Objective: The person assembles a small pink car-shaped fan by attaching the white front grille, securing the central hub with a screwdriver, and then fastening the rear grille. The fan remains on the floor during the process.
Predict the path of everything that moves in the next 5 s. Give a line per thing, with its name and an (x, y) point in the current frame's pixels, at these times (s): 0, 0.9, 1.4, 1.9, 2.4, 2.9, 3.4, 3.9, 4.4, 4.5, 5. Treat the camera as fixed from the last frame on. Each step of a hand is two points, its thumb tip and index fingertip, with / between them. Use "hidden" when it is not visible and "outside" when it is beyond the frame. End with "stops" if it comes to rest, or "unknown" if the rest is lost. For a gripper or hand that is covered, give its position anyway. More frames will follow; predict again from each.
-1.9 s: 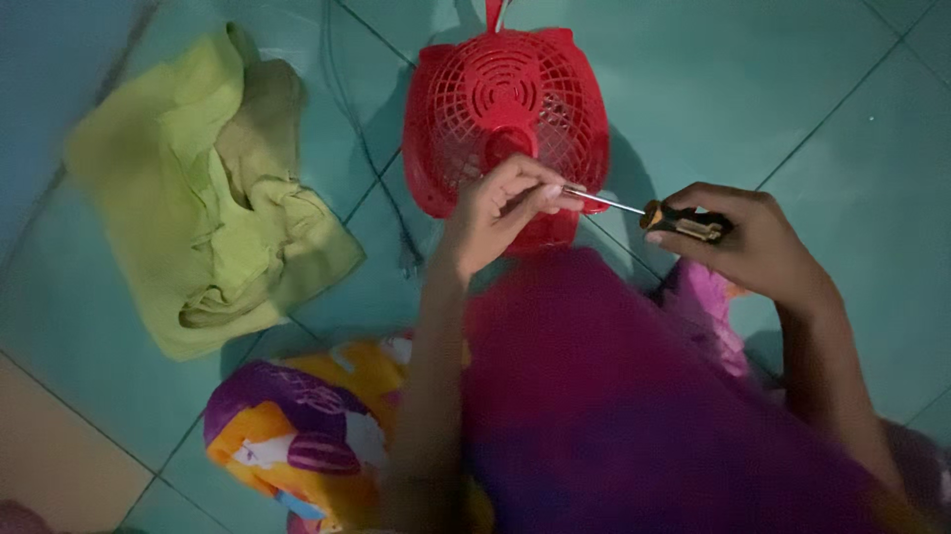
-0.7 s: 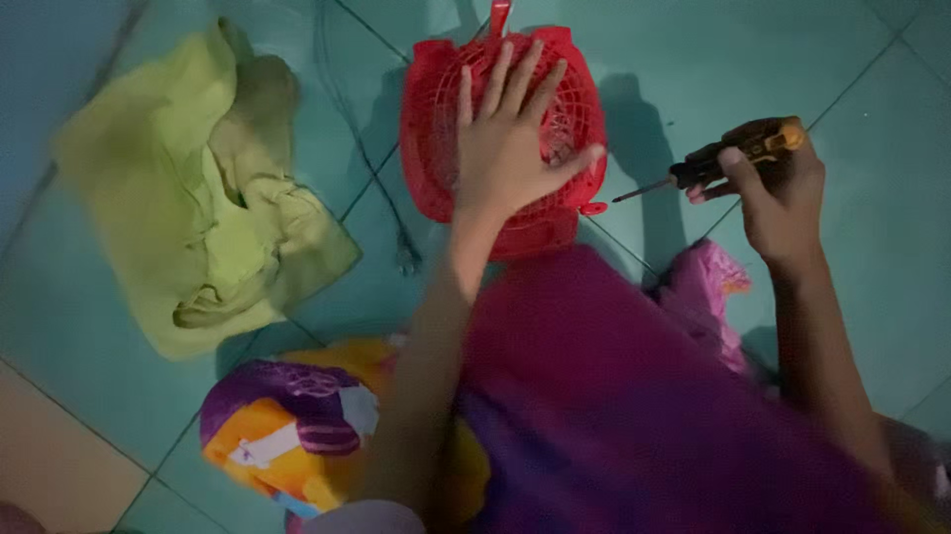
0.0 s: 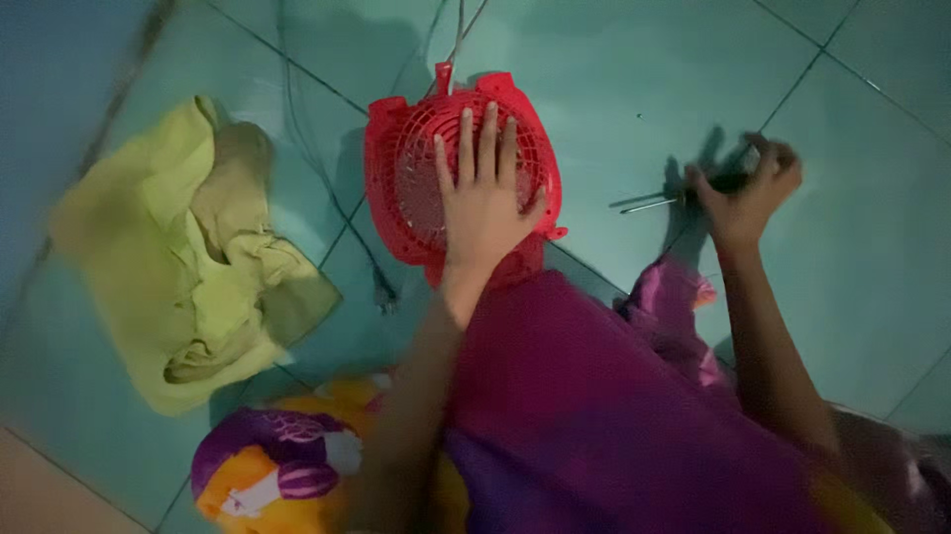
pink car-shaped fan: (462, 178) (463, 179) (452, 174) stops
black and yellow screwdriver: (695, 191) (615, 145) (615, 145) (615, 145) (615, 145) (587, 172) (546, 180) (546, 182) (545, 186) (542, 187) (519, 197)
left hand: (542, 190)/(506, 119) (536, 175)/(508, 129) (534, 174)/(509, 132) (532, 170)/(506, 131) stops
right hand: (698, 179)/(739, 146) (571, 241)/(566, 230) (568, 246)/(556, 228) (630, 163)/(652, 112) (685, 82)/(676, 65) (676, 156)/(677, 155) (627, 164)/(647, 161) (610, 167)/(635, 166) (625, 166)/(651, 166) (620, 167)/(644, 169) (596, 179)/(627, 161)

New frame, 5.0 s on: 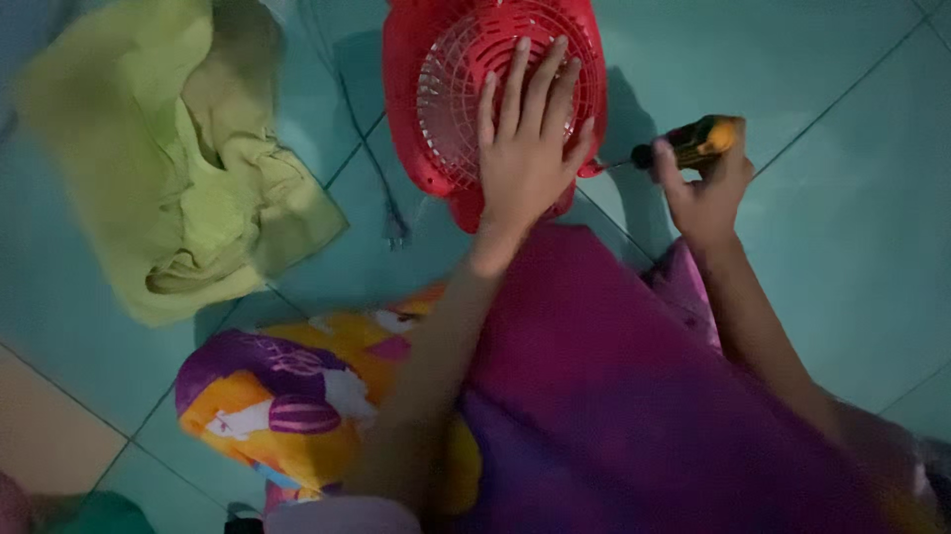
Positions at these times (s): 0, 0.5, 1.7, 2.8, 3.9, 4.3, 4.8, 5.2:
black and yellow screwdriver: (676, 147) (666, 166) (655, 204) (633, 186) (650, 173) (666, 190) (661, 185) (644, 189)
left hand: (588, 114)/(568, 61) (581, 96)/(603, 49) (569, 100)/(563, 66) (572, 98)/(569, 64) (578, 104)/(571, 72) (571, 102)/(567, 71) (571, 105)/(569, 72) (572, 99)/(572, 60)
right hand: (656, 140)/(696, 123) (659, 138)/(688, 100) (666, 185)/(709, 194) (649, 180)/(699, 198) (671, 191)/(692, 159) (682, 215)/(714, 183) (686, 193)/(675, 178) (684, 193)/(672, 164)

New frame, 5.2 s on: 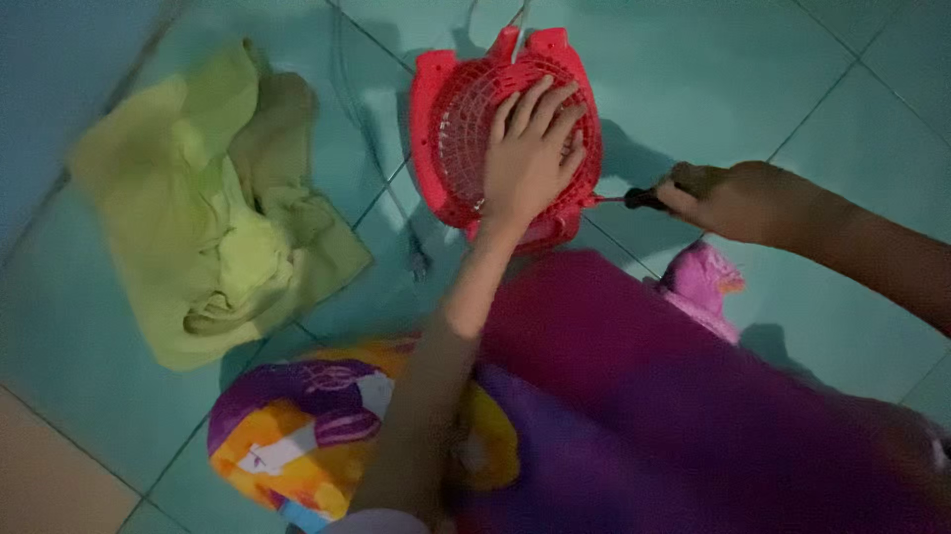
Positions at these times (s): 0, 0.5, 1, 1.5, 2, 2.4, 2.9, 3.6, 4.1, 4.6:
pink car-shaped fan: (505, 141) (505, 146) (501, 142) (499, 142) (499, 144) (508, 142) (513, 146) (530, 135) (515, 127) (500, 127)
black and yellow screwdriver: (657, 197) (668, 216) (647, 220) (648, 194) (618, 199) (693, 181) (670, 176) (747, 217) stops
left hand: (581, 136)/(579, 105) (578, 137)/(576, 110) (577, 137)/(574, 110) (575, 135)/(573, 106) (575, 136)/(573, 104) (580, 131)/(580, 79) (578, 140)/(584, 100) (449, 165)/(424, 140) (429, 178)/(407, 156) (441, 178)/(394, 163)
right hand: (685, 210)/(672, 186) (681, 202)/(670, 176) (669, 237)/(674, 208) (665, 200)/(690, 193) (630, 205)/(650, 190) (708, 165)/(738, 170) (657, 172)/(703, 138) (589, 196)/(609, 135) (605, 174)/(615, 117) (584, 113)/(599, 67)

